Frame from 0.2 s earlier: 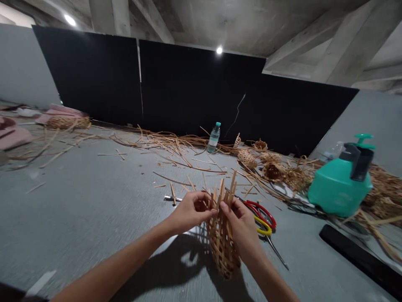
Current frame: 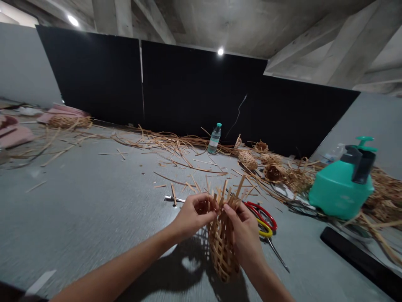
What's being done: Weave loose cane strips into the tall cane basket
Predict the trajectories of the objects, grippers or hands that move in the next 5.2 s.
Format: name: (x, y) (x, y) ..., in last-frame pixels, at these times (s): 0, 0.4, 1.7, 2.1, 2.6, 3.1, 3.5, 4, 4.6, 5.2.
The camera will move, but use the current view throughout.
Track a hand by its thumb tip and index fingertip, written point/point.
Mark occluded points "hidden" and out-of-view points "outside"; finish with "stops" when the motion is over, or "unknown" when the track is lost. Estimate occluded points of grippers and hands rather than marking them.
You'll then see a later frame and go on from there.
tall woven cane basket: (223, 243) (221, 243) (218, 239) (224, 243) (225, 242) (226, 242) (229, 240) (213, 251) (211, 273) (210, 277)
left hand: (221, 215)/(216, 213) (218, 211)/(217, 210) (213, 204)/(216, 202) (215, 216)/(220, 208) (215, 233)/(219, 201) (218, 234)/(220, 216) (215, 217)/(214, 223) (211, 213)/(212, 218) (220, 243)/(216, 238) (225, 256)/(210, 241)
right hand: (223, 205)/(222, 205) (218, 209)/(224, 214) (213, 225)/(216, 212) (220, 225)/(221, 224) (220, 226)/(218, 222) (221, 225)/(219, 226) (227, 215)/(224, 213) (218, 197)/(216, 197) (221, 218)/(224, 220) (227, 218)/(220, 223)

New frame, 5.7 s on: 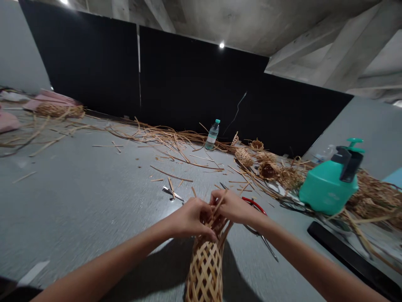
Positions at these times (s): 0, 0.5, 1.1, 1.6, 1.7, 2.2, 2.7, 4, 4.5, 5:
tall woven cane basket: (206, 263) (204, 259) (224, 254) (223, 253) (223, 252) (225, 252) (227, 252) (220, 253) (226, 255) (235, 247)
left hand: (219, 246)/(205, 231) (215, 237)/(201, 227) (215, 216)/(217, 224) (211, 219)/(214, 222) (213, 220)/(218, 213) (220, 217)/(205, 203) (219, 220)/(208, 218) (215, 207)/(216, 213) (214, 227)/(217, 214) (210, 213)/(219, 206)
right hand: (216, 212)/(213, 213) (220, 198)/(213, 198) (220, 231)/(223, 226) (218, 231)/(226, 237) (218, 231)/(225, 237) (220, 208)/(214, 208) (222, 216)/(221, 217) (218, 236)/(219, 236) (224, 243)/(226, 240) (225, 227)/(225, 214)

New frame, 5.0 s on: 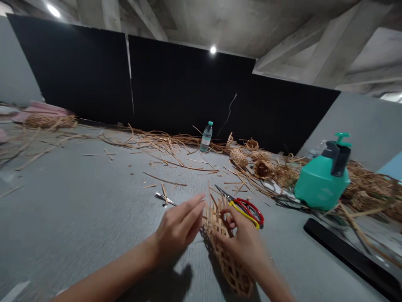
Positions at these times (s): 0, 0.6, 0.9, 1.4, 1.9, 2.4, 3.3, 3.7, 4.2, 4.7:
tall woven cane basket: (227, 252) (214, 233) (203, 236) (199, 245) (197, 247) (196, 246) (193, 229) (195, 232) (194, 235) (193, 239)
left hand: (199, 218)/(208, 210) (221, 234)/(223, 214) (214, 238)/(217, 222) (214, 234)/(211, 219) (211, 236)/(213, 231) (210, 234)/(213, 234) (197, 205)/(204, 216) (203, 209)/(208, 204) (203, 202)/(208, 208) (204, 212)/(204, 208)
right hand: (217, 231)/(217, 218) (208, 213)/(213, 198) (212, 200)/(208, 200) (210, 208)/(209, 209) (209, 211)/(210, 212) (209, 211)/(209, 213) (189, 258)/(197, 217) (210, 205)/(212, 209) (213, 206)/(210, 209) (207, 218)/(211, 212)

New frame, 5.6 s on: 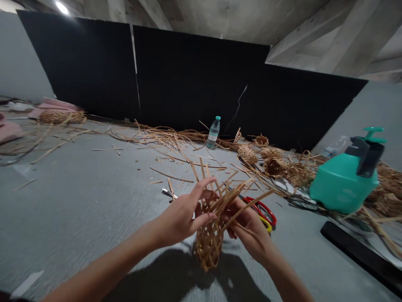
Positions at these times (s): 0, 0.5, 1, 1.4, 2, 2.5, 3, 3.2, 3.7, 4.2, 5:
tall woven cane basket: (210, 233) (206, 239) (206, 245) (205, 242) (204, 239) (205, 237) (206, 237) (205, 234) (207, 233) (208, 222) (210, 225)
left hand: (216, 215)/(218, 180) (212, 224)/(217, 218) (210, 229)/(212, 230) (215, 227)/(212, 222) (214, 219)/(211, 217) (214, 223)/(208, 218) (209, 220)/(208, 217) (211, 220)/(210, 218) (211, 213)/(214, 210) (207, 199)/(205, 199) (212, 204)/(211, 204)
right hand: (220, 219)/(218, 210) (218, 234)/(216, 222) (225, 246)/(222, 232) (209, 230)/(219, 229) (214, 221)/(218, 213) (216, 219)/(217, 216) (218, 211)/(221, 216) (219, 214)/(219, 216) (213, 223)/(218, 218) (210, 228)/(215, 214) (216, 214)/(217, 214)

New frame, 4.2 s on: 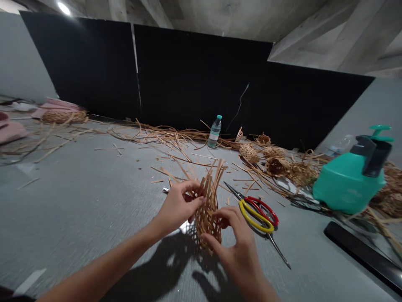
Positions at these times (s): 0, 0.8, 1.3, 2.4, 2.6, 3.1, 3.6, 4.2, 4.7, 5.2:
tall woven cane basket: (208, 221) (210, 224) (214, 237) (213, 247) (213, 246) (212, 248) (212, 249) (216, 250) stops
left hand: (208, 198)/(205, 199) (212, 203)/(211, 203) (218, 213)/(216, 201) (220, 216)/(218, 199) (219, 215)/(217, 209) (219, 212)/(214, 208) (217, 215)/(211, 206) (212, 213)/(218, 206) (213, 216)/(218, 207) (215, 217)/(219, 211)
right hand: (210, 228)/(216, 214) (216, 214)/(217, 213) (219, 212)/(222, 199) (222, 205)/(221, 207) (221, 205)/(221, 207) (221, 204)/(220, 206) (221, 206)/(220, 205) (217, 206)/(219, 201) (216, 211)/(215, 210) (215, 208)/(213, 209)

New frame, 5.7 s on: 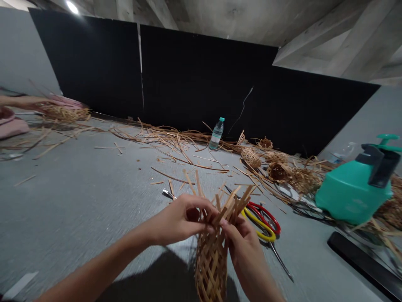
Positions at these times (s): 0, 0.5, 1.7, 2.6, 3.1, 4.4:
tall woven cane basket: (212, 263) (213, 260) (213, 261) (227, 246) (213, 257) (204, 239)
left hand: (214, 230)/(218, 228) (212, 227)/(218, 229) (213, 222)/(217, 228) (211, 226)/(202, 209) (222, 223)/(220, 212) (212, 200)/(223, 224)
right hand: (219, 218)/(218, 215) (221, 213)/(217, 212) (225, 215)/(220, 210) (244, 201)/(243, 202) (222, 216)/(222, 209) (228, 214)/(225, 204)

